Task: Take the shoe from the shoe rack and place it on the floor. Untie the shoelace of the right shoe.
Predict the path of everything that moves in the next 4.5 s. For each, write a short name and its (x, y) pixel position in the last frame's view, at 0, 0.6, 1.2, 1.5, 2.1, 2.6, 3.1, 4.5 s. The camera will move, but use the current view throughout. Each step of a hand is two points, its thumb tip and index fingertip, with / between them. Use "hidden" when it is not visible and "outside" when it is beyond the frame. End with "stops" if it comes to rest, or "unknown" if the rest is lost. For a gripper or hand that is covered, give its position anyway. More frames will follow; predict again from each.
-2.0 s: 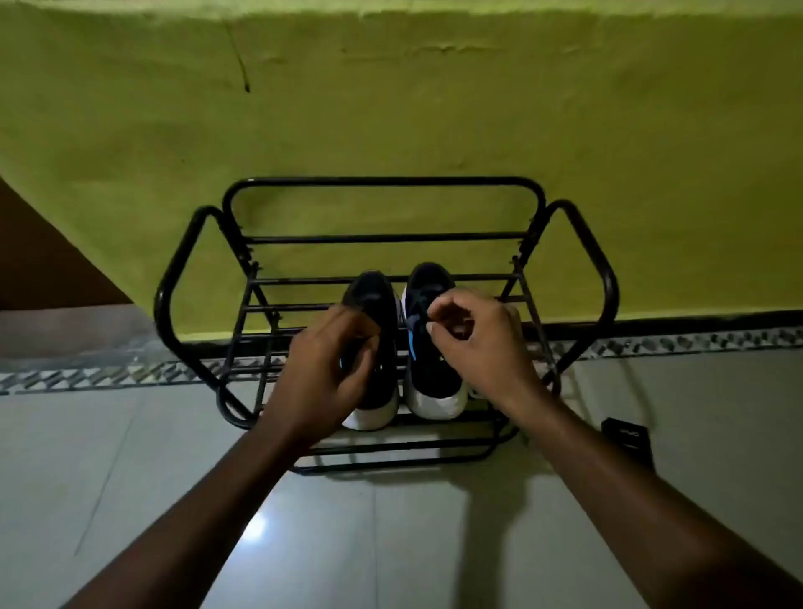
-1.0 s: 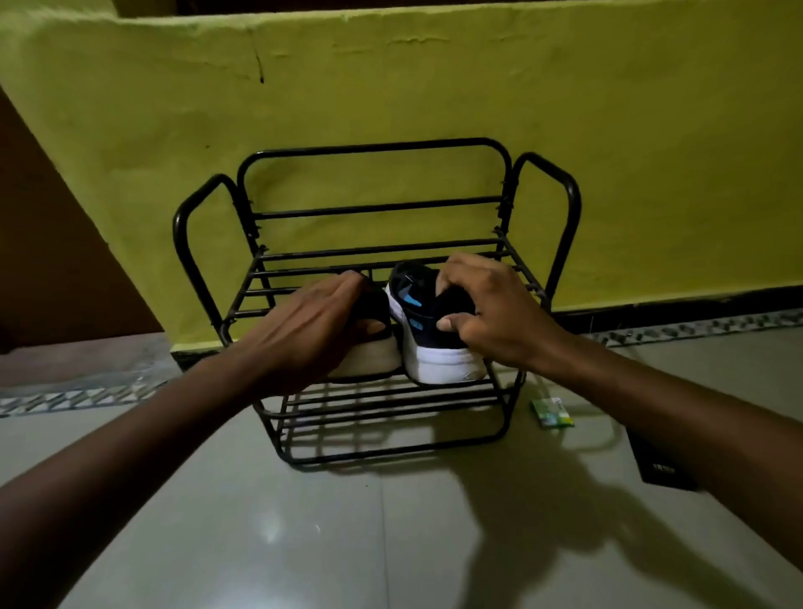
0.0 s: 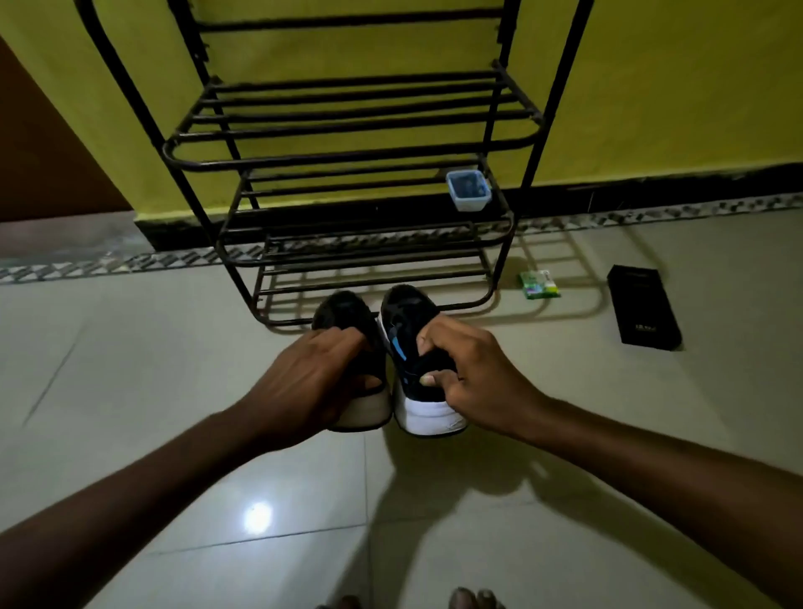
black sneaker with white sole: (351, 360) (375, 388) stops
black sneaker with white sole: (419, 362) (432, 383) stops
left hand: (377, 381)/(363, 369) (385, 435)/(380, 433) (403, 376)/(407, 371) (435, 376)/(425, 365) (433, 348)/(428, 338) (430, 347)/(436, 350) (428, 354)/(420, 356) (417, 398)/(427, 333)
right hand: (437, 375)/(429, 357) (449, 423)/(433, 413) (446, 384)/(450, 361) (452, 389)/(450, 363) (446, 386)/(447, 367) (452, 379)/(450, 370) (452, 376)/(451, 369) (440, 372)/(434, 349)

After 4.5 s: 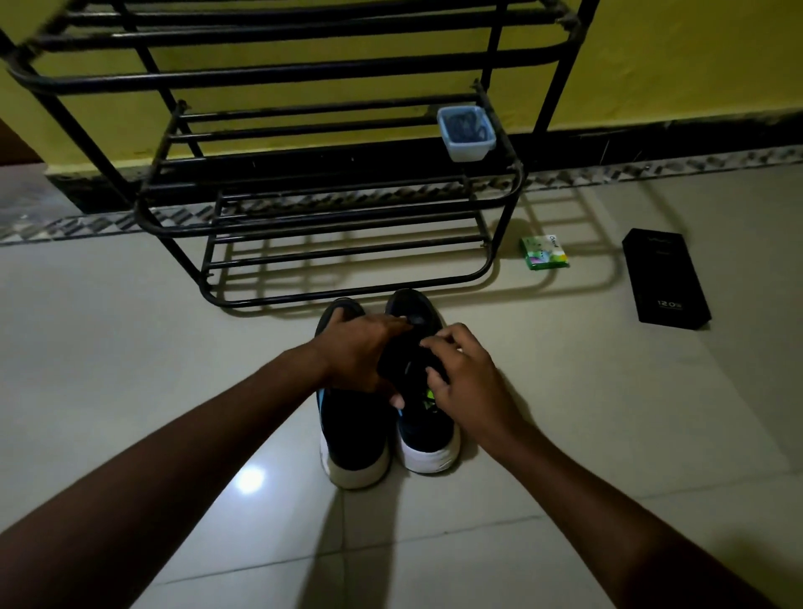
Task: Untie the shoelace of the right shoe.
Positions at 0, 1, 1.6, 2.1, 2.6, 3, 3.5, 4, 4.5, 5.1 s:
black shoelace: (420, 348) (448, 339) (442, 347) (459, 353) (466, 364) (432, 352) (427, 343) (418, 335) (426, 331) (396, 334)
left hand: (402, 403)/(415, 320) (407, 406)/(412, 321) (407, 405)/(412, 321) (407, 405)/(412, 321) (411, 395)/(414, 326) (427, 361)/(420, 335) (394, 328)/(388, 327) (405, 295)/(399, 314) (415, 322)/(407, 314) (394, 309)/(382, 323)
right hand: (431, 369)/(423, 341) (450, 317)/(451, 332) (439, 348)/(448, 342) (455, 325)/(455, 322) (467, 349)/(472, 346) (438, 383)/(440, 361) (446, 379)/(445, 362) stops

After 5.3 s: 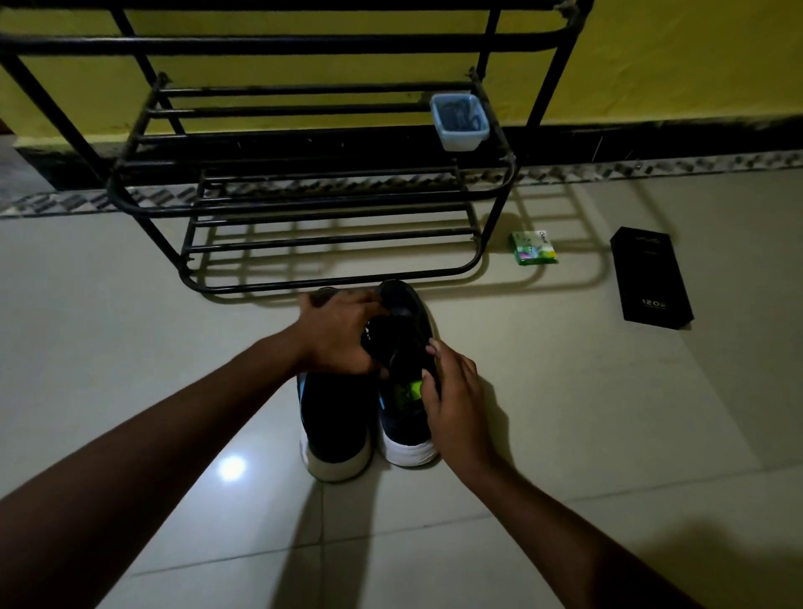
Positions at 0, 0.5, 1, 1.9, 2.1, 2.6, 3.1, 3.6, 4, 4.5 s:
black shoelace: (379, 334) (400, 331) (411, 325) (420, 329) (430, 313) (436, 329) (451, 353) (412, 332) (413, 328) (395, 321)
left hand: (390, 373)/(388, 316) (399, 392)/(393, 298) (399, 390)/(391, 303) (401, 392)/(390, 309) (400, 393)/(390, 309) (401, 394)/(389, 312) (408, 374)/(396, 317) (404, 326)/(401, 312) (395, 322)/(398, 313) (393, 316)/(385, 319)
right hand: (428, 369)/(432, 342) (413, 354)/(403, 336) (416, 327)/(412, 321) (422, 332)/(427, 332) (442, 299)/(438, 311) (424, 331)/(440, 338) (462, 327)/(472, 334) (425, 363)/(427, 347) stops

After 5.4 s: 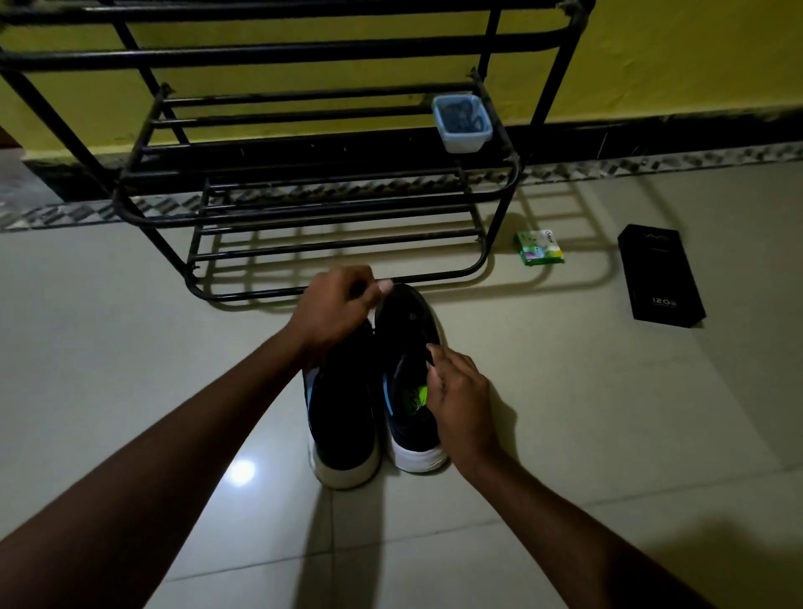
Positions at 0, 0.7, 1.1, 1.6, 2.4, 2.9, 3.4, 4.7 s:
black shoelace: (383, 308) (405, 324) (420, 323) (430, 321) (447, 309) (448, 316) (452, 335) (443, 323)
left hand: (391, 279)/(373, 299) (404, 389)/(399, 318) (406, 394)/(396, 327) (407, 393)/(402, 322) (407, 393)/(411, 316) (407, 392)/(409, 316) (409, 329)/(412, 318) (394, 292)/(399, 296)
right hand: (434, 363)/(430, 345) (412, 338)/(404, 325) (427, 326)/(415, 321) (424, 319)/(432, 326) (458, 275)/(450, 282) (451, 295)/(473, 313) (456, 342)/(463, 338) (434, 364)/(430, 348)

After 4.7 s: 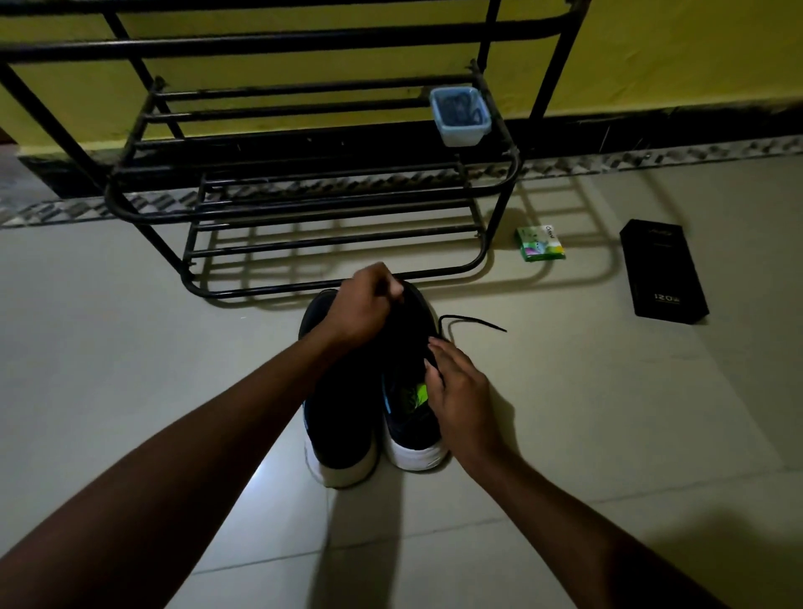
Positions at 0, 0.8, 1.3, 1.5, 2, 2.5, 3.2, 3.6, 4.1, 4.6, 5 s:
black shoelace: (440, 320) (435, 319) (435, 325) (419, 321) (387, 314) (390, 325) (400, 321) (407, 321) (418, 322) (434, 318) (434, 307)
left hand: (391, 288)/(396, 293) (404, 328)/(394, 317) (401, 316)/(396, 304) (397, 285)/(389, 291) (385, 316)/(381, 311) (395, 375)/(394, 298) (404, 391)/(405, 307) (401, 392)/(399, 309) stops
right hand: (431, 362)/(428, 346) (431, 363)/(428, 345) (430, 363)/(428, 346) (430, 363)/(428, 347) (430, 366)/(429, 349) (427, 368)/(428, 338) (410, 330)/(399, 319) (410, 325)/(411, 323) (418, 328)/(420, 328) (436, 289)/(436, 295) (438, 287)/(435, 294)

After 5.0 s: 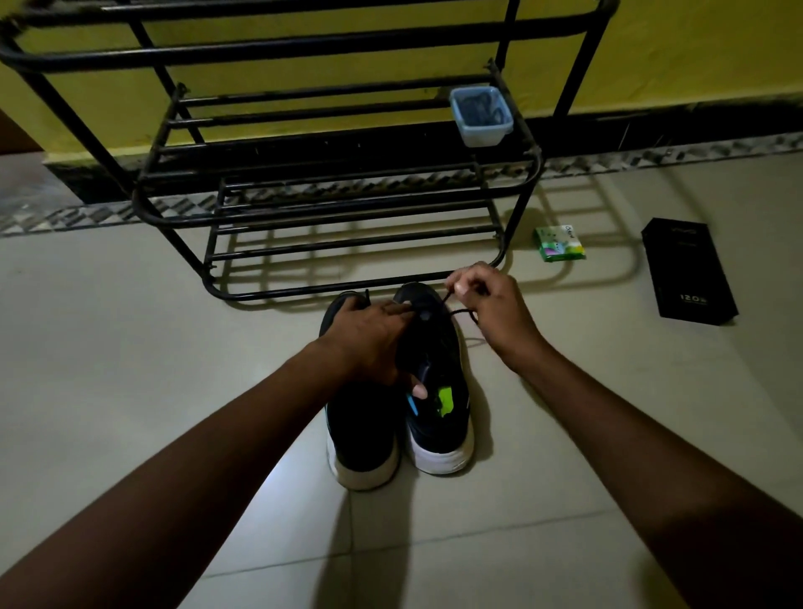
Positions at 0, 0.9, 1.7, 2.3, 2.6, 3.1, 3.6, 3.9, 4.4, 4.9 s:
black shoelace: (457, 309) (478, 327) (438, 320) (419, 322) (412, 288) (419, 322) (410, 305) (418, 318) (446, 288) (459, 294)
left hand: (423, 391)/(416, 306) (425, 391)/(417, 307) (395, 302)/(404, 291) (395, 324)/(386, 318) (414, 234)/(416, 263) (407, 312)/(386, 311) (407, 288)/(401, 279) (413, 312)/(395, 320) (459, 264)/(424, 264) (442, 243)/(431, 263)
right hand: (460, 289)/(457, 296) (492, 310)/(510, 308) (448, 362)/(447, 353) (446, 363)/(449, 353) (449, 364)/(452, 356) (447, 364)/(450, 355) (448, 364)/(449, 355) (447, 364)/(449, 356) (424, 334)/(436, 304) (467, 306)/(464, 301)

